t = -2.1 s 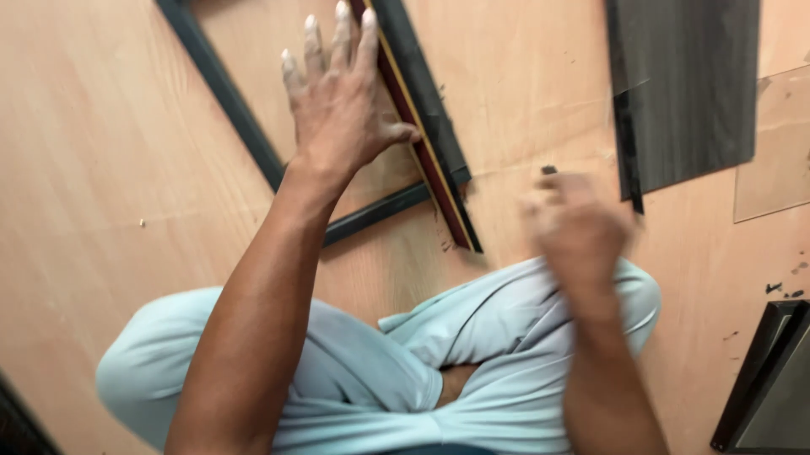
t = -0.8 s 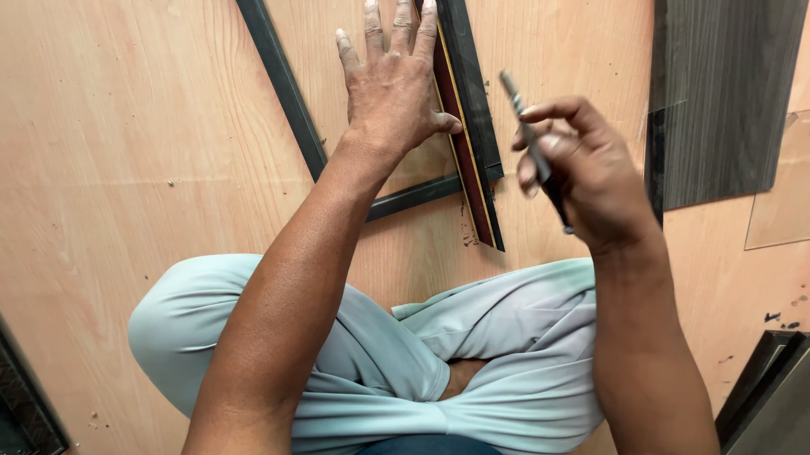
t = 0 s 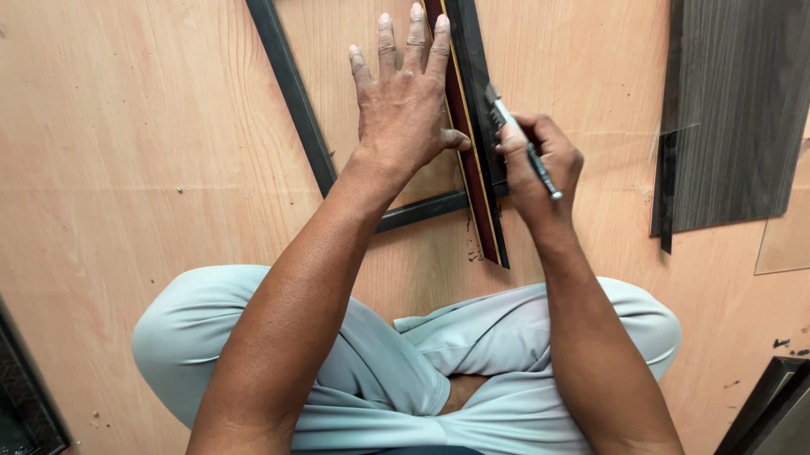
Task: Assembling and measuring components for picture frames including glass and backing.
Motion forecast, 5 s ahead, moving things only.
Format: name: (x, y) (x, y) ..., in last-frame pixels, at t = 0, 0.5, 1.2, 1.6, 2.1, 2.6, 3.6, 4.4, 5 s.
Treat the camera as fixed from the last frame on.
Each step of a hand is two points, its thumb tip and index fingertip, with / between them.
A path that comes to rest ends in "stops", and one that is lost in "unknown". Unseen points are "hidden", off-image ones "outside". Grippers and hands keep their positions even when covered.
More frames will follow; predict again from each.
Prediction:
maroon molding strip with gold lines: (458, 95) (451, 90) (436, 85) (445, 89) (461, 105) (487, 130) stops
pen-shaped glass cutter: (523, 143) (479, 55) outside (492, 104) (529, 250) (703, 335) stops
thin black molding strip: (671, 107) (671, 107) (671, 107) (671, 107) (671, 107) (706, 68) (798, 186) stops
clear glass pane: hidden hidden hidden hidden hidden (400, 85) (390, 104) (393, 102) (387, 116)
clear glass offcut sheet: hidden hidden hidden hidden hidden (583, 36) (576, 53) (589, 69) (725, 105)
left hand: (466, 152)/(442, 23) (466, 154)/(441, 21) (464, 156)/(437, 24) (465, 158)/(442, 27) (466, 151)/(438, 15) (417, 130)/(363, 52) (396, 139)/(359, 77) (425, 51)/outside (448, 75)/outside
right hand: (507, 125)/(504, 117) (478, 47)/(474, 23) outside unknown

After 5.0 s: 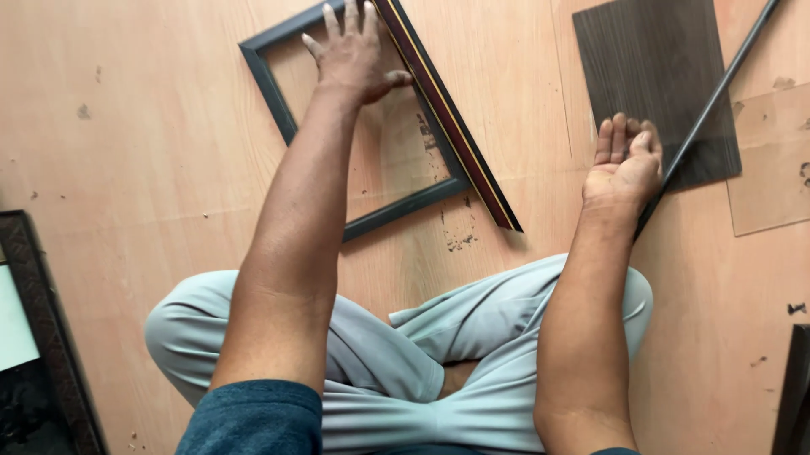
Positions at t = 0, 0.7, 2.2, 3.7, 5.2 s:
black rectangular picture frame: (358, 110) (357, 108) (336, 72) (359, 118) (362, 107)
maroon molding strip with gold lines: (433, 88) (410, 67) (504, 81) stops
clear glass pane: (370, 120) (366, 114) (331, 78) (360, 118) (364, 108)
clear glass offcut sheet: (639, 63) (660, 80) stops
left hand: (412, 80)/outside (413, 83)/(369, 1) (248, 90)/(236, 94) (295, 92)/(278, 100) (271, 142)/(251, 129)
right hand: (652, 137)/(646, 119) (430, 187)/(468, 133) (398, 179)/(413, 147) (441, 156)/(458, 134) (471, 159)/(484, 146)

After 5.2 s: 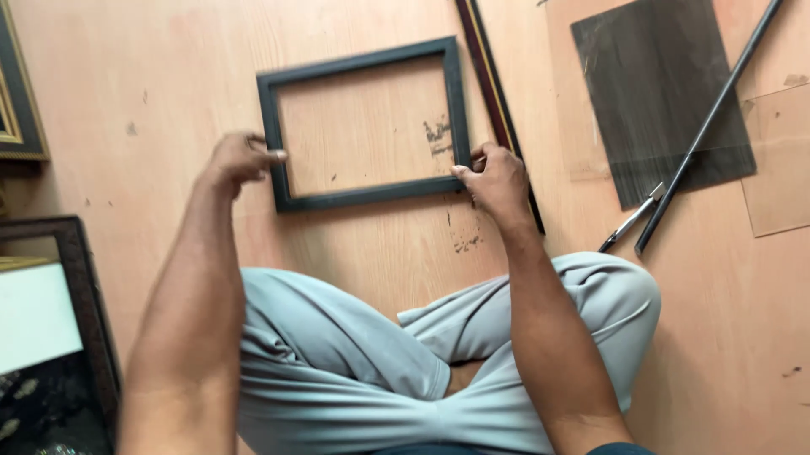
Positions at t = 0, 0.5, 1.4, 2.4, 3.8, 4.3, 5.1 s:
left hand: (284, 156)/(268, 146) (293, 179)/(257, 148) (284, 179)/(263, 159) (287, 184)/(266, 172) (308, 125)/(287, 136) stops
right hand: (461, 167)/(473, 155) (456, 179)/(475, 157) (465, 142)/(464, 140) (458, 144)/(461, 142) (487, 146)/(483, 115) (489, 149)/(473, 120) (501, 140)/(491, 117)

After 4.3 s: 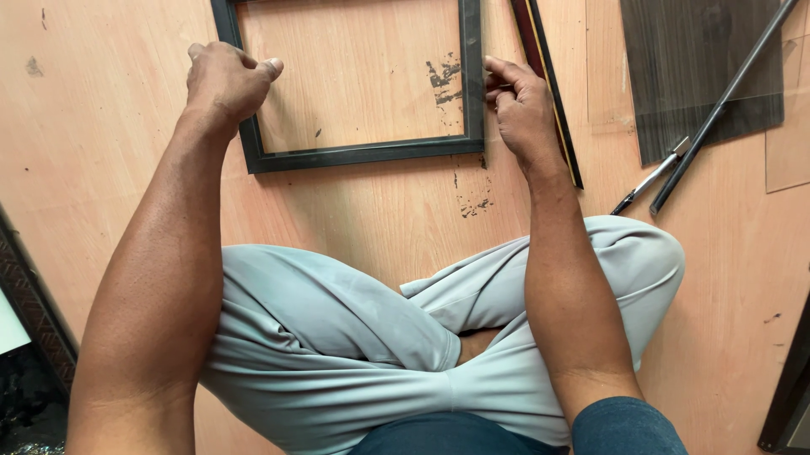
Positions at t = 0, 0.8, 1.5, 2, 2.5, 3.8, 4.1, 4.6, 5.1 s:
maroon molding strip with gold lines: (533, 43) (533, 43) (540, 52) (512, 109) (493, 83) (478, 87) (466, 91) (471, 98) (476, 103)
pen-shaped glass cutter: (651, 177) (651, 177) (651, 177) (651, 177) (651, 177) (651, 177) (662, 168) (739, 133) (571, 141)
left hand: (278, 63)/(255, 77) (279, 61)/(254, 77) (283, 62)/(245, 50) (375, 108)/(357, 54) (462, 124)/(455, 29) (465, 140)/(463, 28) (465, 143)/(462, 32) stops
right hand: (503, 94)/(485, 58) (515, 84)/(504, 54) (520, 108)/(548, 83) (485, 140)/(511, 98) (448, 169)/(496, 127) (650, 154)/(686, 132) (660, 161)/(686, 134) (726, 127)/(721, 90) (553, 119)/(545, 101)

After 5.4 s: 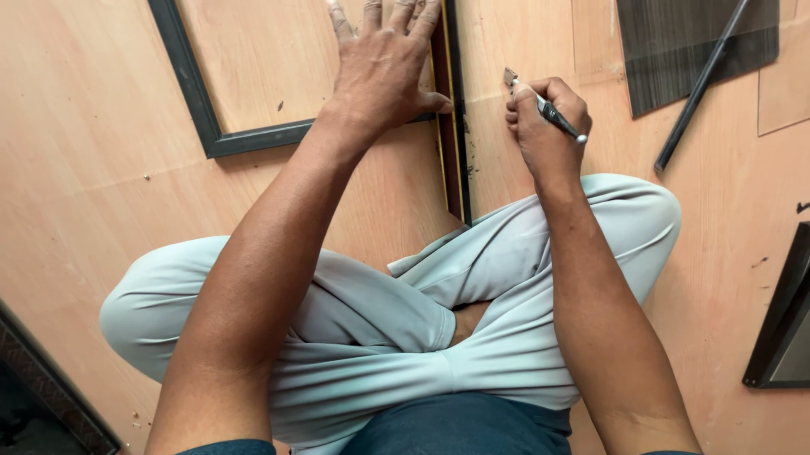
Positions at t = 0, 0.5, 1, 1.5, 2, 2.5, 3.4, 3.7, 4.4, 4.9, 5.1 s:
maroon molding strip with gold lines: (445, 70) (444, 65) (443, 65) (444, 67) (447, 62) outside outside stops
pen-shaped glass cutter: (545, 109) (488, 117) (473, 52) outside (489, 134) (481, 122) (555, 86) (540, 86) (542, 99) (669, 104) outside
clear glass pane: (306, 38) (306, 38) (306, 38) (306, 38) (306, 38) (306, 38) (365, 31) (322, 45) (355, 52) (343, 30) (325, 21)
left hand: (446, 115)/outside (445, 113)/outside (444, 115)/outside (444, 113)/outside (447, 108)/outside (361, 24)/outside outside/(189, 12) (64, 3)/(119, 34) (175, 34)/(206, 39) (164, 52)/(186, 78) (152, 43)/(177, 55)
right hand: (521, 83)/(516, 94) (467, 101)/(473, 90) (464, 43)/(468, 14) outside/(480, 1) (473, 127)/(471, 116) (458, 125)/(476, 102) (563, 52)/outside (532, 60)/(517, 34) (558, 72)/(546, 44) (698, 69)/(687, 40) outside

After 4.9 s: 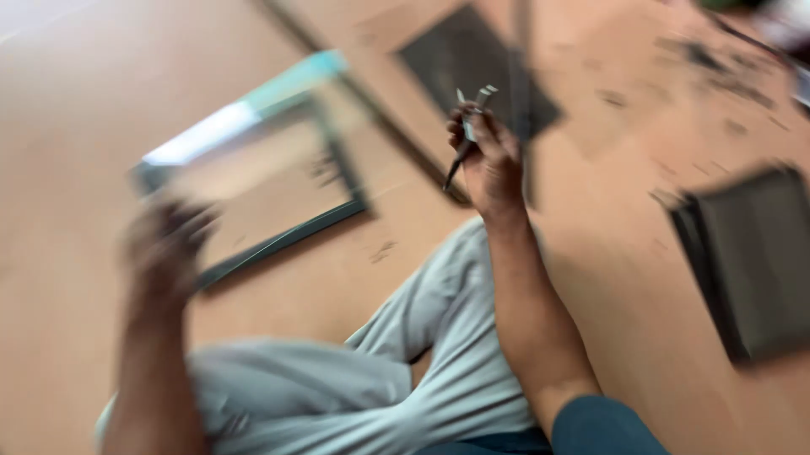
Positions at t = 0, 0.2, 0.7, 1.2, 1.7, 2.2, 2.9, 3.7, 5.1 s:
black rectangular picture frame: (253, 190) (253, 190) (253, 190) (253, 190) (277, 184) (281, 182) (273, 187) (269, 186) (255, 180)
pen-shaped glass cutter: (467, 139) (606, 121) (644, 171) (608, 191) stops
thin black molding strip: (523, 88) (523, 88) (523, 88) (523, 88) (523, 88) (523, 88) (523, 88) (523, 88) (515, 39)
clear glass pane: (272, 164) (265, 166) (261, 179) (256, 174) (270, 188) (273, 185) (270, 187) (268, 185) (255, 180)
left hand: (156, 204)/(171, 217) (151, 206)/(168, 210) (133, 226)/(152, 220) (121, 182)/(148, 187) (162, 205)/(165, 217) (188, 220)/(174, 229) (188, 228)/(171, 235) (180, 228)/(163, 231) (149, 209)/(141, 215)
right hand: (486, 117)/(472, 106) (607, 95)/(596, 93) (640, 166)/(645, 166) (373, 145)/(372, 137) (328, 166)/(321, 152) (329, 162)/(322, 147) (337, 158)/(340, 141) (349, 211)/(327, 138) (496, 104)/(508, 111)

